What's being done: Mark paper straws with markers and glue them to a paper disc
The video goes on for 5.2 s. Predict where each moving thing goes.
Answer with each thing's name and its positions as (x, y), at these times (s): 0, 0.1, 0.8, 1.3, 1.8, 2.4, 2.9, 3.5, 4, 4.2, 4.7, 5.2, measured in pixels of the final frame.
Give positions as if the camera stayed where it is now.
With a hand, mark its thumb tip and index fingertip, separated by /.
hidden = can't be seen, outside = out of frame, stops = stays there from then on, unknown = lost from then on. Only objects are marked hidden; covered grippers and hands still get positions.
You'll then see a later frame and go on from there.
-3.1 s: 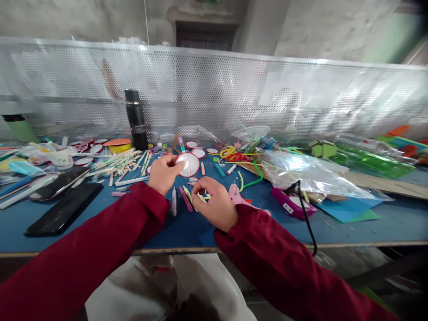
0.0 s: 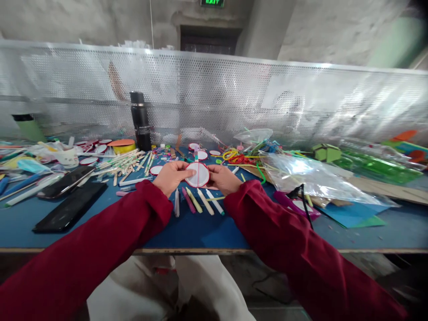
white paper disc with red rim: (197, 175) (197, 178) (193, 175) (195, 176) (197, 188) (193, 174) (195, 177) (196, 180) (196, 181) (196, 180) (193, 175) (194, 175)
left hand: (201, 173)/(193, 170) (199, 176)/(193, 168) (192, 172)/(186, 167) (196, 174)/(193, 171) (198, 184)/(196, 181) (195, 171)/(190, 168) (198, 174)/(193, 170) (196, 176)/(195, 173) (195, 176)/(194, 174) (196, 177)/(195, 174) (196, 172)/(191, 167) (198, 172)/(192, 167)
right hand: (198, 174)/(201, 176) (201, 167)/(201, 171) (195, 179)/(197, 177) (197, 170)/(200, 175) (208, 161)/(205, 167) (201, 165)/(203, 174) (200, 170)/(204, 172) (199, 171)/(204, 174) (199, 171)/(206, 175) (198, 169)/(205, 175) (195, 178)/(199, 180) (195, 178)/(200, 180)

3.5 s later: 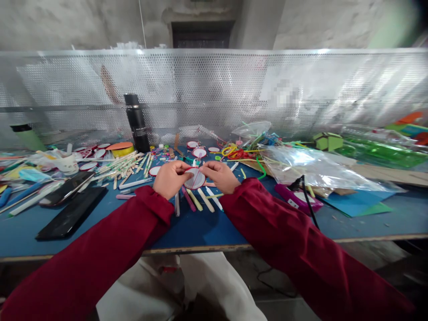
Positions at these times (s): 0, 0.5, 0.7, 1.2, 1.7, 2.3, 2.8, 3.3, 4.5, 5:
right hand: (197, 169)/(203, 172) (197, 169)/(204, 173) (196, 168)/(204, 173) (193, 176)/(198, 178) (193, 177)/(198, 178) (194, 173)/(199, 179) (197, 174)/(200, 179) (197, 175)/(196, 175) (197, 172)/(199, 172) (196, 172)/(197, 172)

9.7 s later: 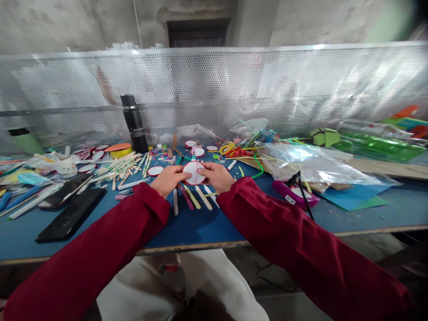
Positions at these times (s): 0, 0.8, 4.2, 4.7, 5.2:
right hand: (193, 170)/(194, 170) (195, 171)/(195, 170) (158, 168)/(145, 128) unknown

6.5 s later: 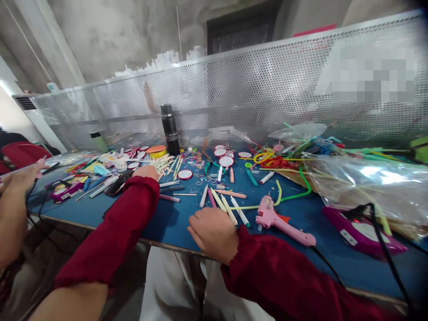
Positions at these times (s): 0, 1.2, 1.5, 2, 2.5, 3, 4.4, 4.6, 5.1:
flat tan craft stick: hidden (210, 172) (204, 184) (193, 167) (201, 170) stops
left hand: (160, 175)/(154, 176) (215, 177)/(211, 170) (205, 166)/(201, 172) (199, 160)/(201, 166) (206, 166)/(208, 174) (204, 167)/(204, 173) (206, 167)/(205, 175) (207, 166)/(203, 177) (208, 165)/(199, 180)
right hand: (190, 226)/(194, 228) (212, 184)/(213, 192) (204, 192)/(207, 201) (230, 162)/(231, 176) (205, 197)/(210, 201) (228, 182)/(228, 187) (226, 185)/(226, 190) stops

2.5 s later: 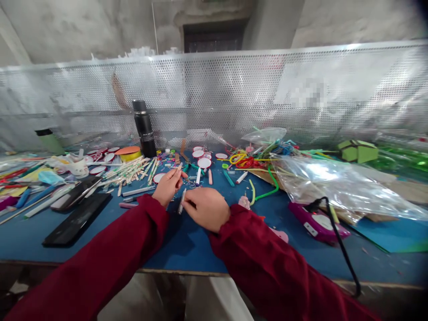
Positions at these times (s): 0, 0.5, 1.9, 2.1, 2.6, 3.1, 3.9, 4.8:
pink-purple marker: (190, 207) (190, 207) (190, 207) (190, 207) (190, 207) (190, 207) (190, 207) (192, 192)
left hand: (183, 168)/(185, 177) (181, 169)/(181, 175) (184, 169)/(182, 178) (184, 168)/(181, 180) (185, 167)/(175, 184) (181, 168)/(182, 176) (179, 169)/(182, 171) (179, 166)/(181, 172)
right hand: (183, 203)/(187, 206) (206, 184)/(206, 190) (204, 187)/(204, 193) (204, 187)/(204, 192) (204, 188)/(203, 192) (198, 197)/(202, 200) (195, 203)/(193, 206) (188, 208)/(190, 212)

